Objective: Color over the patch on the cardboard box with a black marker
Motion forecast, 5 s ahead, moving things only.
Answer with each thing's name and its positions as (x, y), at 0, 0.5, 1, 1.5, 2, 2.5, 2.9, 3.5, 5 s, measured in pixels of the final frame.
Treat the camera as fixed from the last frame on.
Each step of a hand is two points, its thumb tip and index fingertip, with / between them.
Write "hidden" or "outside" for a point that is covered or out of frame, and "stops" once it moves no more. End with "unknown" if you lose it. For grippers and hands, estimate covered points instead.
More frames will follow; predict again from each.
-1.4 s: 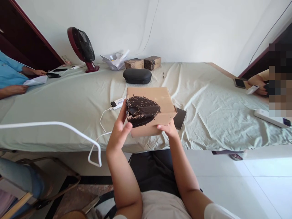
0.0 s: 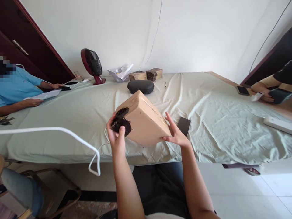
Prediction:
cardboard box with black patch: (141, 119) (142, 121) (142, 121) (140, 120) (147, 118) (144, 117) (147, 114) (145, 117) (154, 114)
left hand: (123, 126)/(115, 118) (132, 132)/(130, 127) (132, 133)/(131, 125) (132, 133)/(130, 121) (127, 131)/(119, 119) (130, 127)/(124, 121) (133, 124)/(128, 115) (144, 127)/(122, 111) (138, 138)/(133, 118)

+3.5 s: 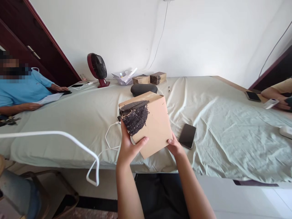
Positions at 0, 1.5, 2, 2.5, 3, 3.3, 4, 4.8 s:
cardboard box with black patch: (147, 123) (157, 121) (147, 134) (146, 130) (150, 125) (136, 129) (139, 131) (139, 131)
black marker: hidden hidden hidden hidden hidden (164, 132) (165, 134) (169, 136)
left hand: (146, 136)/(124, 117) (139, 149)/(135, 126) (128, 142)/(125, 122) (128, 137)/(124, 120) (112, 133)/(115, 118) (125, 148)/(104, 119) (138, 142)/(116, 119) (139, 142)/(118, 119)
right hand: (166, 140)/(162, 124) (161, 146)/(155, 138) (155, 151)/(158, 122) (159, 149)/(167, 117) (174, 147)/(181, 113) (160, 154)/(161, 121) (165, 136)/(161, 132) (167, 135)/(167, 128)

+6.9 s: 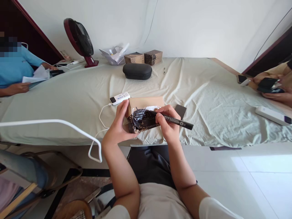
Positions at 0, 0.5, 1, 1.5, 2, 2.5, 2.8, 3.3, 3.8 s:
cardboard box with black patch: (145, 113) (146, 113) (124, 107) (126, 108) (124, 109) (123, 110) (123, 111) (124, 110) (125, 108)
black marker: (173, 120) (174, 120) (171, 107) (162, 115) (157, 113) (155, 113) (154, 110) (155, 102) (159, 106)
black marker cap: (153, 109) (153, 109) (153, 109) (153, 109) (153, 109) (149, 109) (149, 107) (153, 98) (157, 100)
left hand: (139, 132)/(127, 100) (140, 132)/(127, 99) (127, 121)/(101, 97) (128, 122)/(103, 97) (126, 122)/(102, 99) (125, 122)/(101, 99) (125, 122)/(101, 99) (125, 122)/(101, 99) (127, 121)/(104, 98)
right hand: (157, 113)/(156, 115) (160, 111)/(159, 113) (172, 103)/(170, 98) (161, 116)/(159, 112) (158, 116)/(155, 113) (155, 115)/(153, 111) (153, 112)/(153, 106) (153, 100)/(153, 100) (171, 114)/(186, 110)

